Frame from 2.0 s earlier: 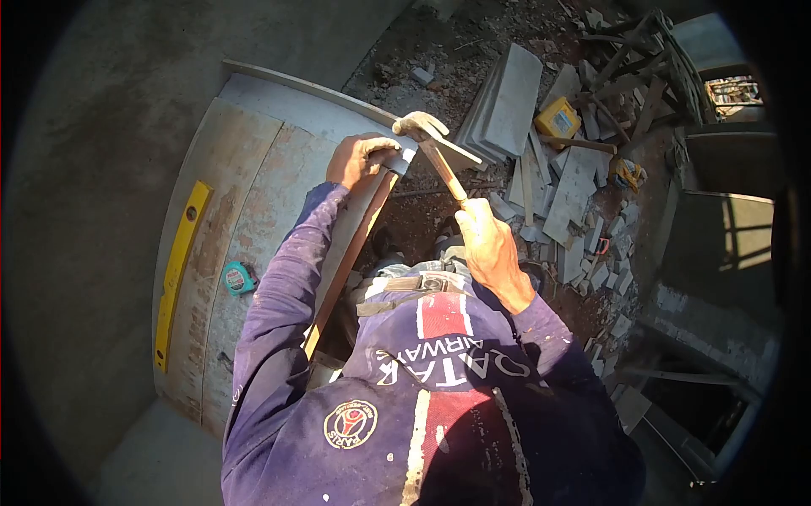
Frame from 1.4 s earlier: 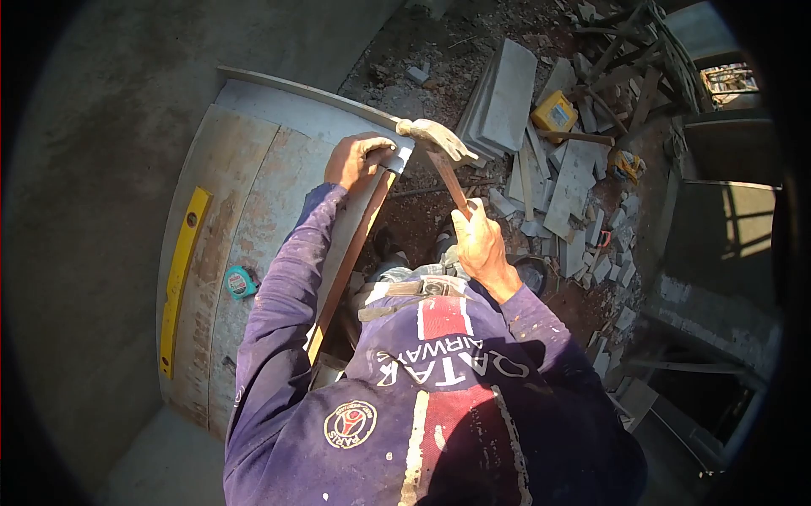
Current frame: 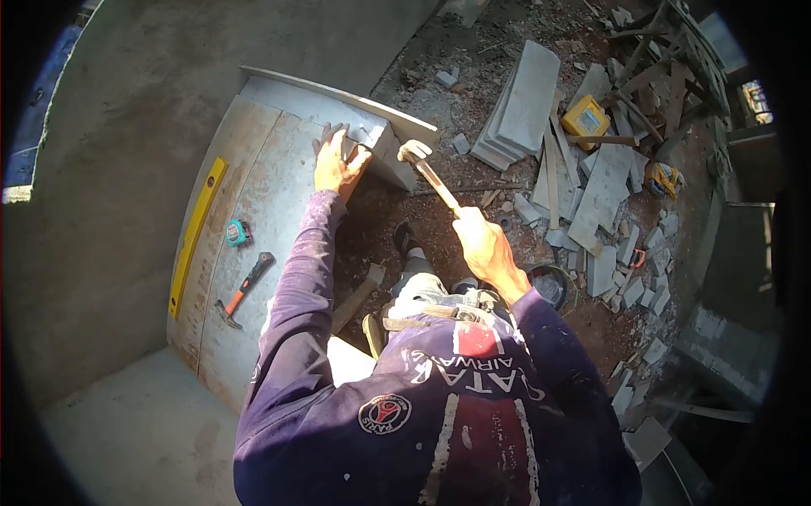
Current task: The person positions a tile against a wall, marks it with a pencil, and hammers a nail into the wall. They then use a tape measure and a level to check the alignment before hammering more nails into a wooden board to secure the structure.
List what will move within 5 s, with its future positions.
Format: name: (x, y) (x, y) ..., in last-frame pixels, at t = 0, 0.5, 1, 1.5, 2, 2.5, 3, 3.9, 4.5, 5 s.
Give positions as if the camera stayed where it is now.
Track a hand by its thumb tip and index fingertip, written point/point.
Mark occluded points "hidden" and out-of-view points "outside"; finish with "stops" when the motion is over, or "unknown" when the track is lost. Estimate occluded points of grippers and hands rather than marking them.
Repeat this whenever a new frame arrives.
claw hammer with wooden handle: (435, 181) (415, 171) (514, 310) (487, 336) (477, 340) (475, 340) (476, 338) (527, 259) (470, 177) (414, 129)
small steel nail: hidden hidden hidden hidden hidden hidden (540, 285) (387, 174) (313, 100) (314, 102)
left hand: (368, 153)/(348, 127) (370, 156)/(355, 134) (470, 271)/(470, 265) (518, 279)/(521, 274) (512, 266)/(518, 259) (519, 261)/(517, 257) (539, 281)/(538, 279) (384, 176)/(387, 167) (314, 102)/(319, 101) (312, 105)/(318, 102)
right hand: (462, 225)/(463, 218) (439, 211)/(441, 206) (504, 317)/(503, 324) (483, 337)/(478, 344) (492, 337)/(475, 349) (491, 337)/(477, 348) (484, 336)/(476, 346) (509, 284)/(514, 288) (449, 240)/(452, 236) (406, 187)/(416, 193)

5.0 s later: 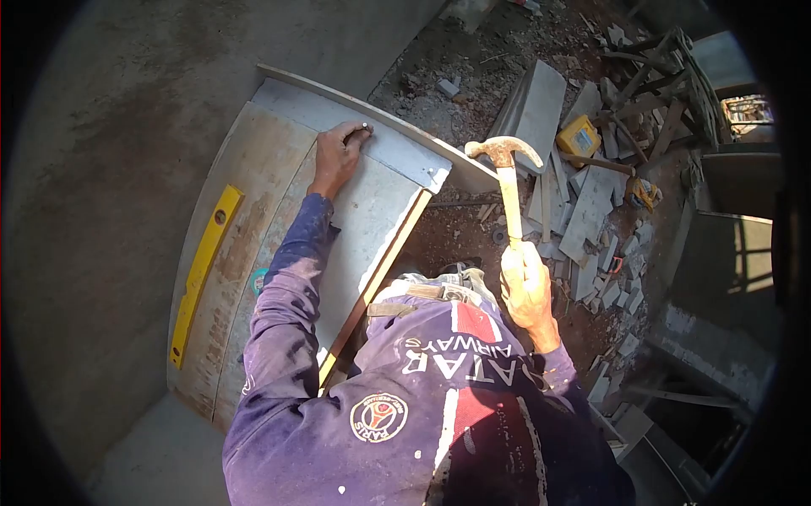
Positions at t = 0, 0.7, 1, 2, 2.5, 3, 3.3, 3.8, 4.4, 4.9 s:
claw hammer with wooden handle: (509, 196) (429, 138) (406, 150) (415, 144) (418, 136) (401, 150) (402, 152) (409, 140) (400, 160) (400, 157)
left hand: (362, 132)/(367, 128) (362, 138)/(369, 132) (362, 137)/(369, 130) (364, 139)/(370, 131) (362, 132)/(366, 127) (362, 136)/(368, 128) (364, 137)/(368, 130) (365, 139)/(366, 133) (364, 137)/(366, 132) (346, 140)/(360, 123)
right hand: (505, 260)/(506, 260) (445, 208)/(449, 204) (429, 204)/(433, 195) (434, 198)/(439, 191) (432, 192)/(440, 184) (423, 201)/(429, 189) (424, 199)/(431, 187) (421, 195)/(429, 183) (420, 204)/(427, 196) (416, 203)/(421, 200)

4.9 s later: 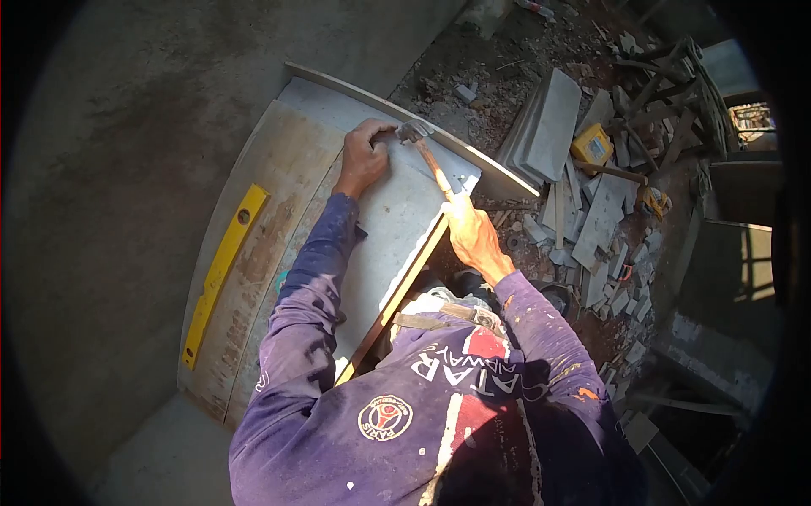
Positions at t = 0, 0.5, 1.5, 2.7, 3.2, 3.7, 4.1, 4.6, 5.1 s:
claw hammer with wooden handle: (432, 163) (489, 212) (523, 347) (490, 365) (513, 356) (553, 299) (586, 220) (515, 147) (382, 102)
small steel nail: hidden hidden hidden hidden (571, 312) (558, 244) (332, 108) (340, 103) (342, 104)
left hand: (377, 143)/(391, 127) (330, 131)/(332, 111) (519, 290)/(520, 287) (527, 286)/(524, 284) (573, 309)/(574, 309) (541, 249)/(541, 239) (331, 112)/(332, 107) (338, 106)/(339, 101) (340, 107)/(341, 103)
right hand: (448, 209)/(452, 206) (497, 252)/(498, 250) (508, 358)/(505, 359) (499, 367)/(495, 369) (510, 358)/(503, 360) (538, 321)/(537, 322) (568, 258)/(566, 266) (499, 219)/(502, 224) (398, 166)/(406, 162)

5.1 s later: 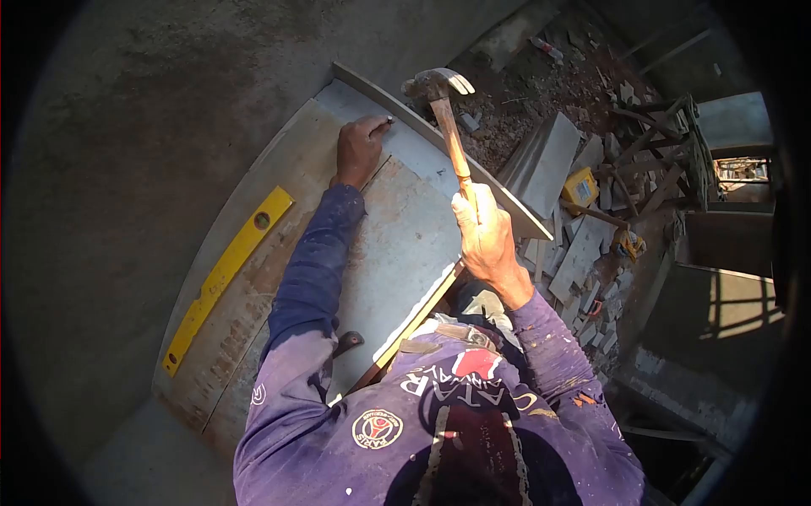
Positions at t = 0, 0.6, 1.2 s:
claw hammer with wooden handle: (452, 137) (435, 126) (419, 144)
right hand: (458, 202)/(463, 199) (443, 188)/(454, 182) (437, 192)/(451, 185)

